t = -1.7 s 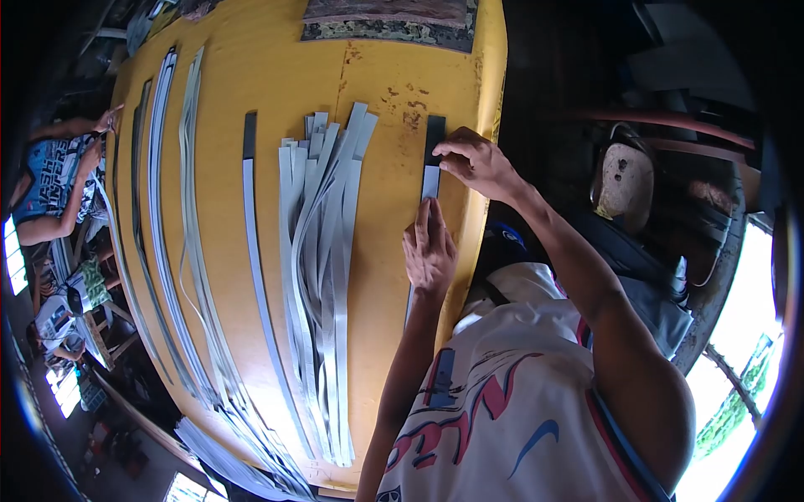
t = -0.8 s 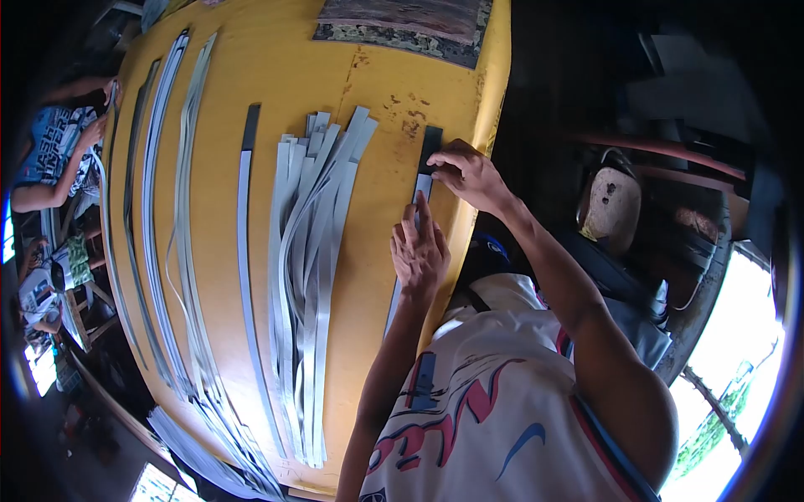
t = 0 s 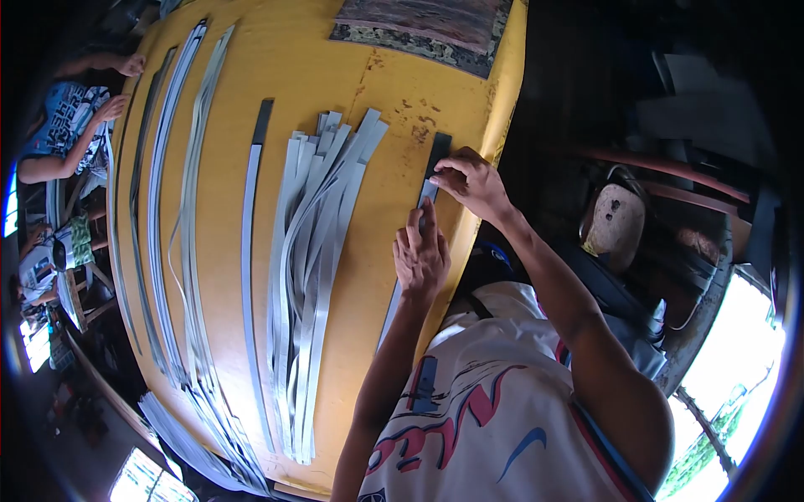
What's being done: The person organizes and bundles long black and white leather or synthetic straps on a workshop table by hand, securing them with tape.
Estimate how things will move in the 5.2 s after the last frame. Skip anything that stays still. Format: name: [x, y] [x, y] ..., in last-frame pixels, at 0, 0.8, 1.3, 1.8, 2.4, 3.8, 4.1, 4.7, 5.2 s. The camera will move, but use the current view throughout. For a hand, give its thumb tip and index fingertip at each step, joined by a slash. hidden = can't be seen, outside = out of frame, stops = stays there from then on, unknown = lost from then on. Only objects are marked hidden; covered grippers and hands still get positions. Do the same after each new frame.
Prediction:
white-on-black layered strap: [394, 301] [399, 322] [385, 360] [386, 369] [399, 318] [389, 357] [386, 345] [374, 332] [258, 325]
left hand: [437, 233]/[427, 200] [371, 280]/[348, 277] [330, 405]/[319, 421] [319, 468]/[320, 476] [334, 403]/[318, 407] [320, 465]/[319, 472] [325, 458]/[317, 463] [344, 453]/[342, 456] [251, 452]/[254, 455]
right hand: [436, 180]/[441, 170] [351, 272]/[342, 261] [348, 284]/[335, 265] [353, 270]/[342, 251] [350, 384]/[332, 374] [386, 165]/[385, 130] [395, 195]/[384, 172] [418, 228]/[404, 228] [224, 176]/[233, 172]

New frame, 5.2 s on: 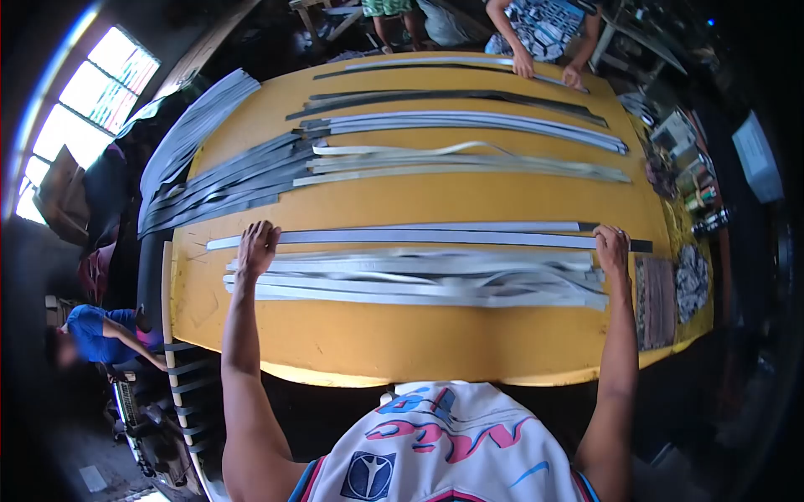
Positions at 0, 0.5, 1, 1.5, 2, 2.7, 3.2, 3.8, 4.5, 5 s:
white-on-black layered strap: [433, 236] [419, 242] [439, 240] [441, 235] [424, 248] [416, 222] stops
left hand: [277, 230]/[271, 234] [308, 224]/[290, 212] [334, 227]/[314, 212] [323, 227]/[301, 223] [258, 220]/[238, 231] [266, 208]/[245, 212] [411, 336]/[419, 330] outside unknown
right hand: [600, 233]/[597, 235] [541, 221]/[552, 202] [520, 223]/[534, 209] [552, 222]/[572, 212] [560, 227]/[578, 215] [578, 205]/[580, 204] [536, 276]/[545, 267] [569, 337]/[575, 332] stops

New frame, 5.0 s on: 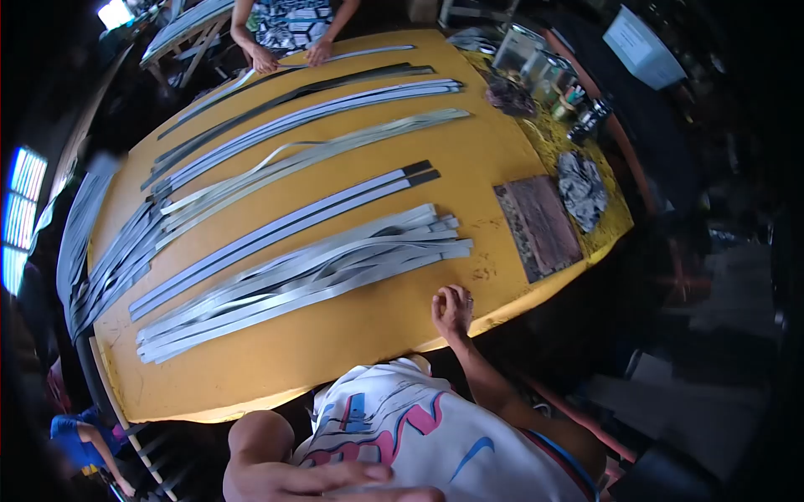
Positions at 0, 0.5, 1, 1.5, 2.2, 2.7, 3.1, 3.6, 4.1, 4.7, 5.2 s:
long black strap: hidden hidden hidden hidden [103, 310] [97, 312] [84, 330] [87, 344] [78, 344] [98, 323] [124, 318]
left hand: outside [261, 356]/[258, 345] [258, 383]/[235, 396] [174, 366]/[167, 377] unknown
right hand: [437, 298]/[443, 291] [376, 249]/[378, 243] [274, 234]/[272, 228] [173, 281]/[176, 276] [146, 276]/[143, 269] [125, 285]/[127, 285] [102, 302]/[104, 302] [127, 326]/[130, 328] [111, 318]/[113, 319] [120, 288]/[124, 292] [147, 273]/[153, 274]

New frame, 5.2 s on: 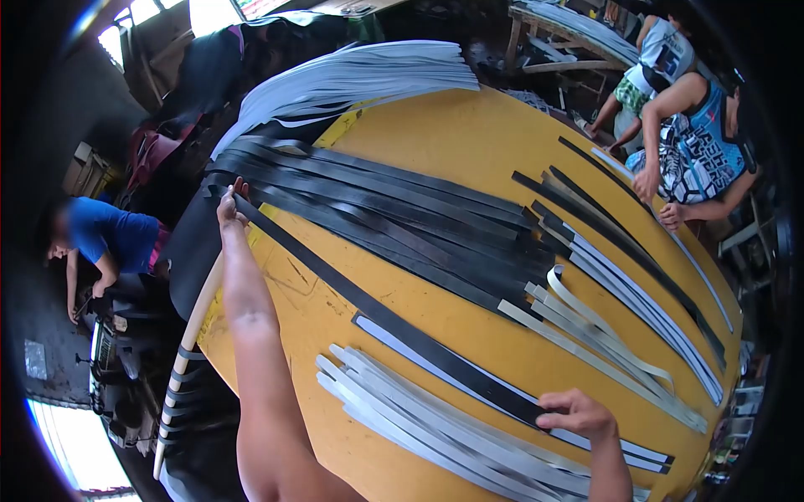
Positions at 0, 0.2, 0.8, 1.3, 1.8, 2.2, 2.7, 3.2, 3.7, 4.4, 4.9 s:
white-on-black layered strap: [484, 400] [484, 400] [484, 400] [484, 400] [484, 400] [484, 400] [484, 400] [573, 427] [581, 425] [589, 433] [585, 439]
white-on-black layered strap: [515, 392] [515, 392] [515, 392] [515, 392] [515, 392] [515, 392] [515, 392] [568, 402] [579, 401] [583, 404] [575, 406]
long black strap: [329, 276] [372, 312] [336, 271] [303, 260] [373, 390] [468, 482] [476, 484] stops
left hand: [227, 184]/[235, 178] [231, 187]/[240, 180] [204, 183]/[212, 174] [93, 145]/[101, 129] [67, 213]/[77, 200] [295, 385]/[282, 384] [530, 431]/[535, 408] [551, 441]/[549, 416] [555, 439]/[550, 413] [544, 490]/[545, 476] [539, 481]/[536, 468]
right hand: [541, 424]/[533, 417] [594, 450]/[588, 445] [470, 408]/[480, 383] [478, 393]/[484, 383] outside outside [634, 468]/[651, 453] [631, 473]/[646, 460] [629, 471]/[645, 457] [627, 464]/[642, 449] [629, 473]/[643, 455]

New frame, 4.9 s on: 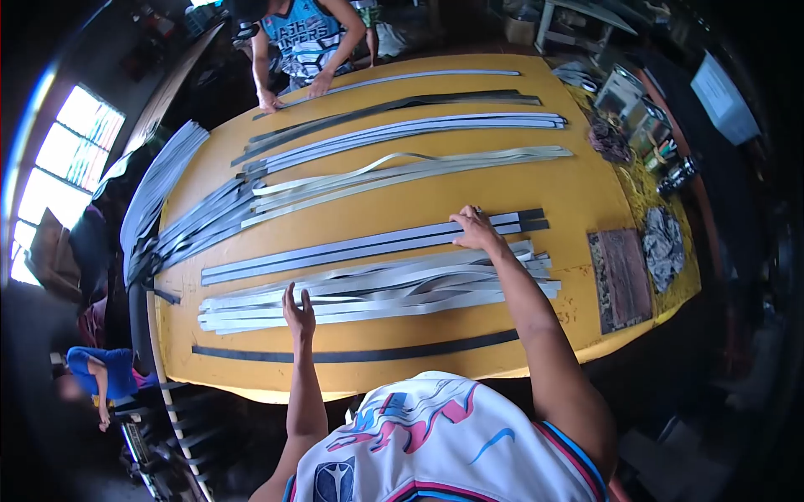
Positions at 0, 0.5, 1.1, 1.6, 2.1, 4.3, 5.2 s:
white-on-black layered strap: [373, 251] [372, 252] [372, 253] [370, 254] [384, 254] [388, 322] [341, 241]
white-on-black layered strap: [371, 240] [371, 242] [372, 241] [371, 243] [382, 245] [393, 303] [347, 231]
left hand: [303, 291]/[291, 283] [331, 291]/[325, 284] [326, 300]/[324, 294] [328, 296]/[327, 291] [339, 294]/[342, 289] [208, 258]/[207, 243] [210, 254]/[217, 251]
right hand: [456, 243]/[453, 219] [455, 247]/[454, 224] [451, 250]/[448, 227] [450, 249]/[445, 229] [451, 247]/[441, 232] [480, 421]/[486, 398] [459, 216]/[461, 205]

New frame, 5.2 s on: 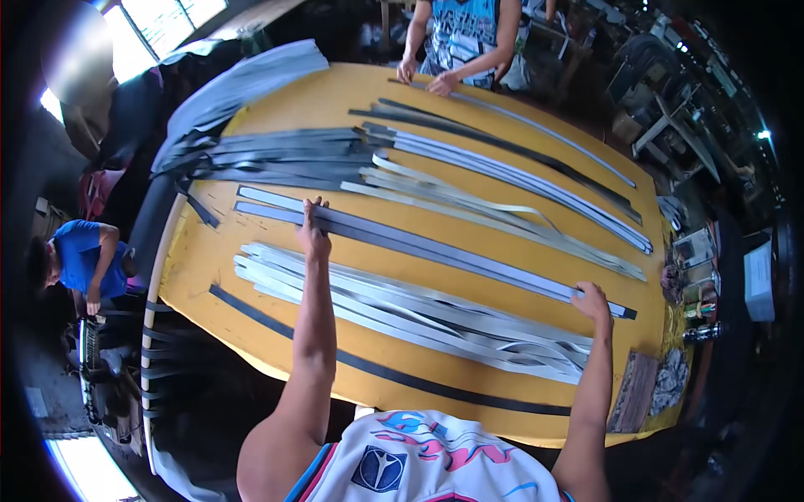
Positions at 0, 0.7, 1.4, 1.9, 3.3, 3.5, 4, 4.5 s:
bundle of white strips: [415, 315] [415, 315] [419, 305] [400, 298] stops
left hand: [305, 203]/[310, 203] [330, 261]/[310, 241] [337, 282]/[306, 268] [296, 304]/[270, 297] [209, 216]/[197, 220] [211, 216]/[198, 219] [204, 214]/[194, 217] [217, 172]/[219, 180]
right hand: [570, 300]/[572, 290] [498, 346]/[520, 312] [526, 350]/[537, 322] [499, 365]/[519, 328] [260, 211]/[261, 204] [260, 201]/[259, 189] [255, 184]/[259, 154] [254, 183]/[260, 160]

